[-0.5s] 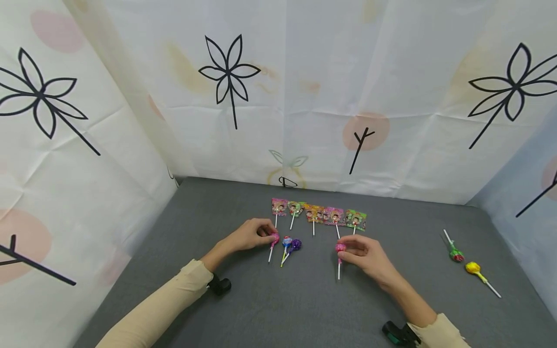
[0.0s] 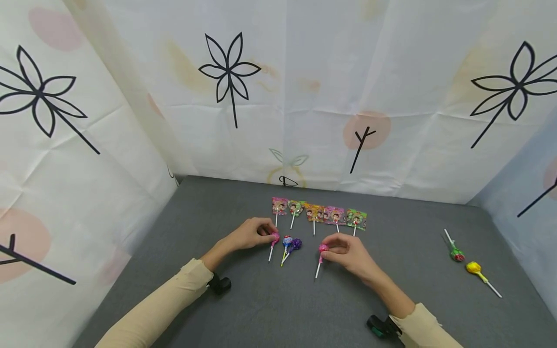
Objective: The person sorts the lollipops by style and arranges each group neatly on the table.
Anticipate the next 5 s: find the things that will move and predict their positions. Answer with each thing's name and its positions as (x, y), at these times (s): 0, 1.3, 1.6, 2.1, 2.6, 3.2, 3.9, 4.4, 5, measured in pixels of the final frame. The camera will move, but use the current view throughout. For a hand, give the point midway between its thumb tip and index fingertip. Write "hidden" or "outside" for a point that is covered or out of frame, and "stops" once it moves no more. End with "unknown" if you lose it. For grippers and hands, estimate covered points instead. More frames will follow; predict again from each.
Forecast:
pink round lollipop: (322, 254) (307, 251) stops
right hand: (321, 252) (306, 248) (307, 249) (320, 250) (353, 255) (401, 260) (470, 261) (481, 261) (471, 263)

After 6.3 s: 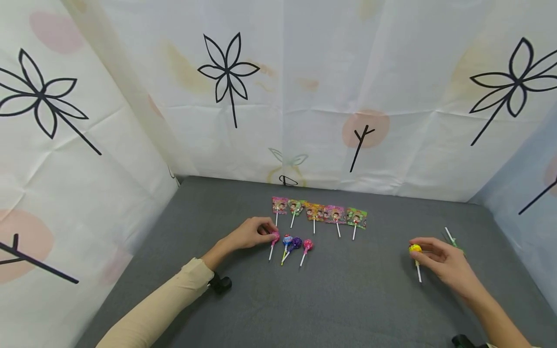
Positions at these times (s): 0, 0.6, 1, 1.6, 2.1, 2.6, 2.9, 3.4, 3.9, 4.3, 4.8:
yellow round lollipop: (416, 256) (386, 252) (370, 252) (345, 253) (331, 252) (321, 254) stops
right hand: (411, 249) (385, 248) (369, 247) (344, 249) (330, 249) (319, 250) (317, 250) (317, 250) (323, 250) (352, 249) (397, 246)

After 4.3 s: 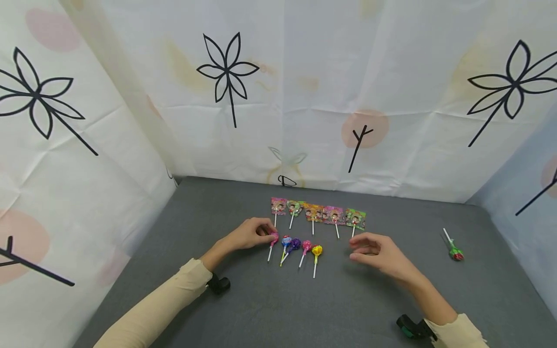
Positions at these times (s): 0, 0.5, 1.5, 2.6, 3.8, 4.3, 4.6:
green and red round lollipop: (454, 250) (454, 250) (454, 250) (455, 249) (450, 246) (431, 246) (416, 245)
right hand: (351, 251) (396, 247) (456, 246) (458, 250) (447, 251) (428, 250) (414, 249)

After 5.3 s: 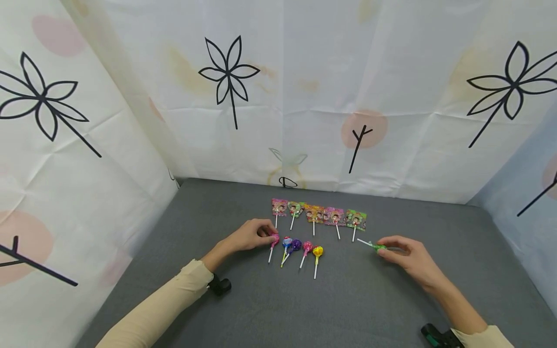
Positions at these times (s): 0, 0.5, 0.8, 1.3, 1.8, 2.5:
green and red round lollipop: (378, 246) (363, 249) (356, 250) (343, 256) (337, 259) (331, 258)
right hand: (378, 248) (365, 251) (358, 251) (343, 254) (336, 255) (331, 255)

